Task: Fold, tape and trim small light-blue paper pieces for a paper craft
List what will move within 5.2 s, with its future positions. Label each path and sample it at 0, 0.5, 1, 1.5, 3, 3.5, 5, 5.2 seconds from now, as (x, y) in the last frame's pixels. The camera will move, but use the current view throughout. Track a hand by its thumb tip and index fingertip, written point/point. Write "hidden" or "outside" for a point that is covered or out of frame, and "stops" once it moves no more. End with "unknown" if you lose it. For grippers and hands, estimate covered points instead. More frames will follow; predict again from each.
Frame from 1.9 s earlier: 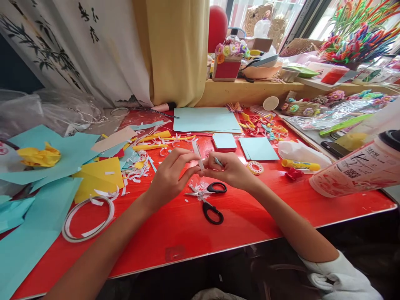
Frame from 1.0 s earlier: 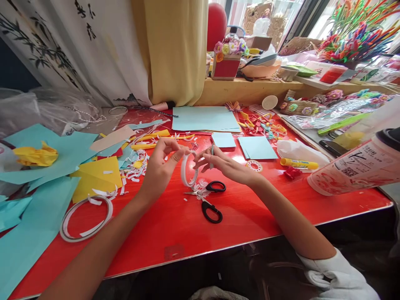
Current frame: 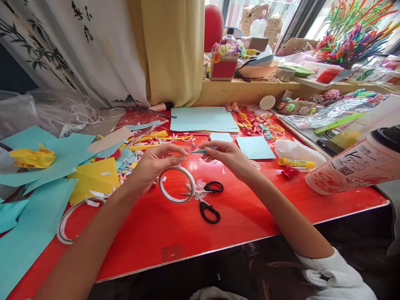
white double-sided tape roll: (177, 184) (174, 181) (166, 198) (175, 195) (187, 200) (172, 195) (167, 199) (165, 202)
small folded light-blue paper piece: (199, 152) (200, 154) (198, 161) (193, 160) (190, 155) (191, 158) (193, 168) (191, 170)
left hand: (185, 158)/(186, 155) (187, 158)/(189, 151) (191, 159)/(189, 147) (192, 159)/(184, 152) (189, 156)/(189, 145) (189, 154)/(188, 158) (191, 159)/(191, 160) (193, 163)/(191, 166)
right hand: (207, 148)/(200, 148) (205, 150)/(203, 147) (201, 157)/(200, 150) (196, 161)/(193, 165) (193, 163)/(189, 167) (197, 157)/(189, 163) (192, 165)/(192, 172) (189, 171)/(190, 176)

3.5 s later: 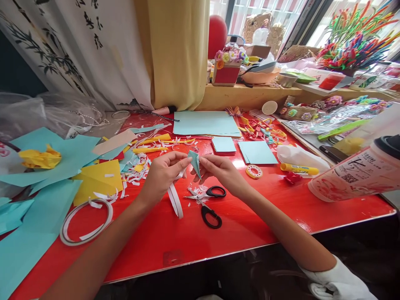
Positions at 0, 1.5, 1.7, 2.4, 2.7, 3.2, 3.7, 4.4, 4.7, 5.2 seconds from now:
white double-sided tape roll: (175, 199) (170, 202) (168, 205) (178, 194) (182, 197) (187, 198) (189, 199) (190, 195) stops
small folded light-blue paper piece: (195, 163) (197, 172) (194, 175) (198, 160) (198, 159) (196, 158) (197, 157) (193, 161) stops
left hand: (193, 158)/(192, 162) (195, 163)/(194, 164) (197, 167)/(194, 170) (193, 162)/(192, 159) (193, 163)/(192, 159) (196, 165)/(194, 164) (199, 167)/(197, 153) (194, 163)/(191, 152) (194, 165)/(192, 157) (194, 165)/(193, 157)
right hand: (201, 162)/(193, 167) (195, 170)/(195, 176) (193, 175)/(193, 180) (197, 166)/(198, 172) (197, 165)/(198, 171) (195, 167)/(196, 172) (198, 165)/(197, 172) (196, 171)/(194, 178) stops

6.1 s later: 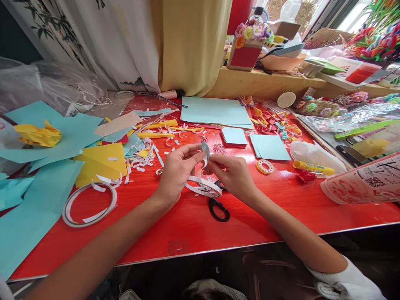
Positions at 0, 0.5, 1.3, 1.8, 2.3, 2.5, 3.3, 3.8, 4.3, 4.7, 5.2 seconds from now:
white double-sided tape roll: (202, 187) (200, 185) (202, 183) (203, 184) (203, 184) (201, 184) (193, 186) (194, 187) (191, 185) (201, 186) (204, 187)
small folded light-blue paper piece: (205, 152) (206, 153) (205, 153) (203, 153) (203, 155) (205, 154) (204, 153) (209, 162) (212, 151) stops
left hand: (209, 153)/(205, 147) (209, 152)/(208, 149) (205, 152)/(204, 146) (205, 154)/(205, 148) (204, 155)/(204, 150) (202, 151)/(203, 144) (209, 154)/(201, 162) (209, 160)/(207, 166) (207, 153)/(205, 153) (209, 155)/(208, 153) (213, 157)/(212, 150)
right hand: (208, 162)/(205, 171) (208, 162)/(206, 170) (205, 163)/(208, 172) (205, 164)/(206, 172) (203, 163)/(195, 160) (207, 157)/(201, 162) (210, 159)/(211, 171) (208, 168)/(205, 175) (212, 155)/(205, 160) (209, 157)/(207, 165) (209, 156)/(205, 166)

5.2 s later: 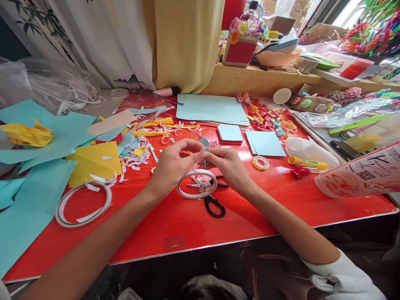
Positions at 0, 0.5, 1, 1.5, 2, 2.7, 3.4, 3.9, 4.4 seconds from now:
white double-sided tape roll: (198, 183) (198, 192) (195, 199) (195, 200) (196, 202) (198, 204) (197, 203) (199, 205) (201, 206)
small folded light-blue paper piece: (205, 148) (205, 148) (202, 148) (200, 151) stops
left hand: (206, 153)/(205, 147) (206, 157)/(204, 145) (204, 152)/(196, 138) (202, 153)/(196, 142) (201, 154)/(197, 145) (200, 155)/(198, 147) (201, 156)/(200, 153) stops
right hand: (203, 153)/(200, 163) (205, 153)/(201, 163) (203, 154)/(199, 165) (202, 157)/(203, 170) (203, 159)/(204, 171) (203, 159)/(203, 170) (202, 160)/(205, 171) stops

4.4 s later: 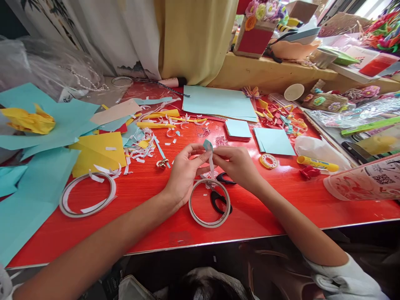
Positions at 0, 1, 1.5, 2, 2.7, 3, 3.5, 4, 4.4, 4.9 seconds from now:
white double-sided tape roll: (209, 203) (211, 197) (197, 187) (208, 184) (208, 194) (204, 195) (203, 200) (199, 207) (201, 190) (214, 171)
small folded light-blue paper piece: (208, 148) (211, 147) (194, 138) (189, 135) (192, 137) (192, 137) (192, 138) (189, 135) (188, 137) (201, 147)
left hand: (213, 152)/(209, 149) (211, 139)/(214, 142) (193, 125)/(195, 129) (188, 121)/(187, 128) (191, 125)/(192, 129) (190, 127)/(193, 131) (191, 127)/(193, 130) (189, 122)/(189, 124) (187, 123)/(188, 121) (204, 138)/(206, 134)
right hand: (212, 155)/(215, 167) (211, 152)/(204, 160) (205, 154)/(198, 159) (205, 162)/(200, 165) (203, 164)/(204, 176) (202, 165)/(201, 176) (199, 165)/(202, 178) (195, 170)/(198, 182) (203, 161)/(206, 171) (210, 151)/(217, 146)

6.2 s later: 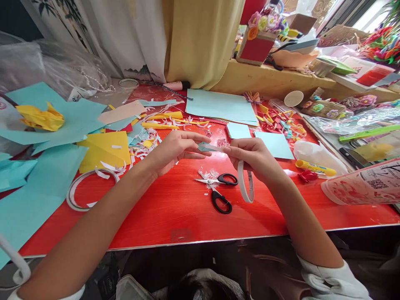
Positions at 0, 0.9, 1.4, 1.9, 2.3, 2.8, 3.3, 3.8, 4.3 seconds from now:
small folded light-blue paper piece: (206, 148) (205, 148) (206, 147) (206, 149) (206, 150) (207, 151) (210, 157) (210, 156) (212, 150)
left hand: (200, 147)/(213, 142) (201, 142)/(213, 142) (205, 140)/(213, 140) (207, 143)/(213, 141) (208, 145)/(212, 142) (208, 144)/(214, 144) (210, 157)/(213, 153) (211, 152)/(213, 148) (211, 147)/(216, 142)
right hand: (223, 149)/(238, 163) (222, 148)/(234, 162) (221, 148)/(234, 161) (221, 147)/(234, 161) (220, 148)/(234, 161) (221, 148)/(234, 163) (221, 145)/(236, 162) (238, 135)/(246, 156) (224, 146)/(231, 162)

